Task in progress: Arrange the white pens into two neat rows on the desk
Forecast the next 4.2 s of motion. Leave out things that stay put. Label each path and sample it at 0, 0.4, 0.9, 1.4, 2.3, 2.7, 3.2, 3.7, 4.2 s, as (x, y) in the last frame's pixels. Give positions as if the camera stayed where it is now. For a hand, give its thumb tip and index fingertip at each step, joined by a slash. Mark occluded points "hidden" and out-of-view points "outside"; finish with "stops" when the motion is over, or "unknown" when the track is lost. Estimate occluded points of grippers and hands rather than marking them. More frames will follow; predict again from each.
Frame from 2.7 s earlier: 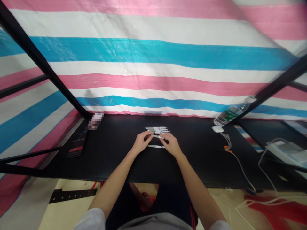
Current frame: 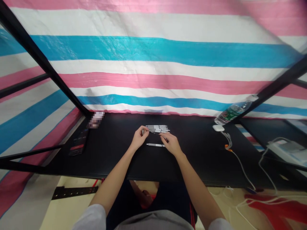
white pen with grey grip: (157, 134) (157, 134) (161, 134) (173, 132) (176, 132) (171, 133) (162, 136) stops
right hand: (161, 136)/(158, 135) (160, 137)/(156, 136) (161, 136)/(160, 133) (174, 127)/(170, 124) (177, 126)/(174, 126) (166, 132)/(167, 131) (162, 136)/(159, 136) stops

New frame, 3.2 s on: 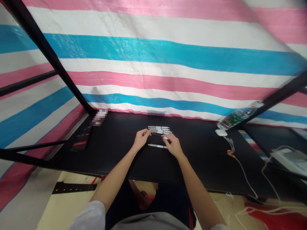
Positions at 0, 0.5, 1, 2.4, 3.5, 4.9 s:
white pen with grey grip: (164, 137) (165, 136) (165, 137) (171, 135) (169, 136) (177, 135)
right hand: (164, 138)/(161, 137) (166, 137)/(163, 135) (165, 138)/(161, 137) (170, 134)/(167, 132) (167, 136)/(163, 134) (176, 129)/(171, 130)

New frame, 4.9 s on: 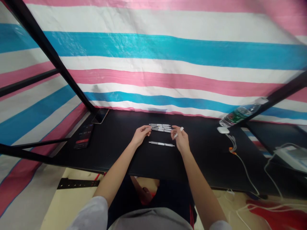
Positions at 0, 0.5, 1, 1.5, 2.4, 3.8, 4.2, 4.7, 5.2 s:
white pen with grey grip: (178, 133) (177, 133) (170, 130) (162, 130) (160, 134) (161, 132) stops
left hand: (151, 128)/(152, 128) (152, 128)/(152, 128) (152, 129)/(152, 128) (153, 131)/(153, 129) stops
right hand: (177, 127)/(172, 127) (178, 126)/(174, 126) (170, 130)/(168, 127) (167, 133)/(164, 129) (164, 135)/(161, 134) (169, 130)/(167, 133) stops

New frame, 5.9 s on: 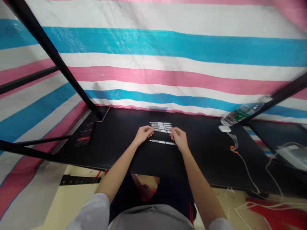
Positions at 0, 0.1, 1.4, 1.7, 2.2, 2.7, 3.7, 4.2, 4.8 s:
white pen with grey grip: (162, 131) (162, 131) (182, 131) (181, 132) (178, 132) (169, 131) (163, 138) stops
left hand: (155, 128)/(154, 131) (155, 128)/(154, 131) (152, 125)/(154, 129) (152, 125)/(154, 129) (153, 126)/(154, 130) (156, 130)/(157, 129) (162, 144)/(164, 136) (161, 139)/(163, 134) (152, 129)/(153, 128)
right hand: (171, 129)/(169, 131) (171, 129)/(169, 131) (199, 126)/(192, 132) (196, 126)/(192, 133) (193, 124)/(189, 130) (175, 126)/(174, 129) (172, 130)/(172, 134) (175, 130)/(173, 131) (176, 131)/(173, 130)

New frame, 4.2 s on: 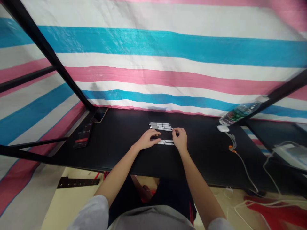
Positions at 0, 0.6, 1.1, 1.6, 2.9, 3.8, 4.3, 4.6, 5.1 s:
left hand: (161, 140)/(162, 135) (152, 130)/(153, 128) (151, 132)/(153, 131) (154, 129)/(153, 131) (155, 130)/(155, 127) (155, 131)/(156, 131) (156, 131)/(155, 133) stops
right hand: (174, 131)/(172, 131) (175, 132)/(172, 130) (172, 128)/(172, 128) (171, 128)/(171, 129) (166, 134)/(164, 133) (164, 133)/(162, 132) (165, 134)/(162, 133) stops

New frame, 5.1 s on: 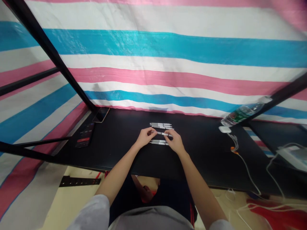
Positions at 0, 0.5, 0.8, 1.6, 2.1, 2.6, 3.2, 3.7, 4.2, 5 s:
white pen with grey grip: (162, 134) (162, 133) (163, 134) (168, 133) (165, 133) (170, 131) (178, 131) (179, 131) (179, 129) (169, 130)
left hand: (157, 132)/(156, 134) (158, 133)/(157, 132) (155, 130)/(153, 135) (143, 122)/(144, 125) (155, 129)/(155, 130) (150, 125)/(149, 126) (147, 123)/(147, 124) (148, 123)/(147, 125) (148, 124)/(147, 125) (155, 129)/(154, 129)
right hand: (166, 135)/(164, 135) (166, 135)/(164, 135) (166, 134)/(164, 135) (168, 134)/(163, 129) (166, 135)/(160, 132) (170, 132)/(167, 127) (178, 126)/(175, 123) (179, 127)/(178, 126) (176, 128)/(177, 127) (166, 134)/(166, 130)

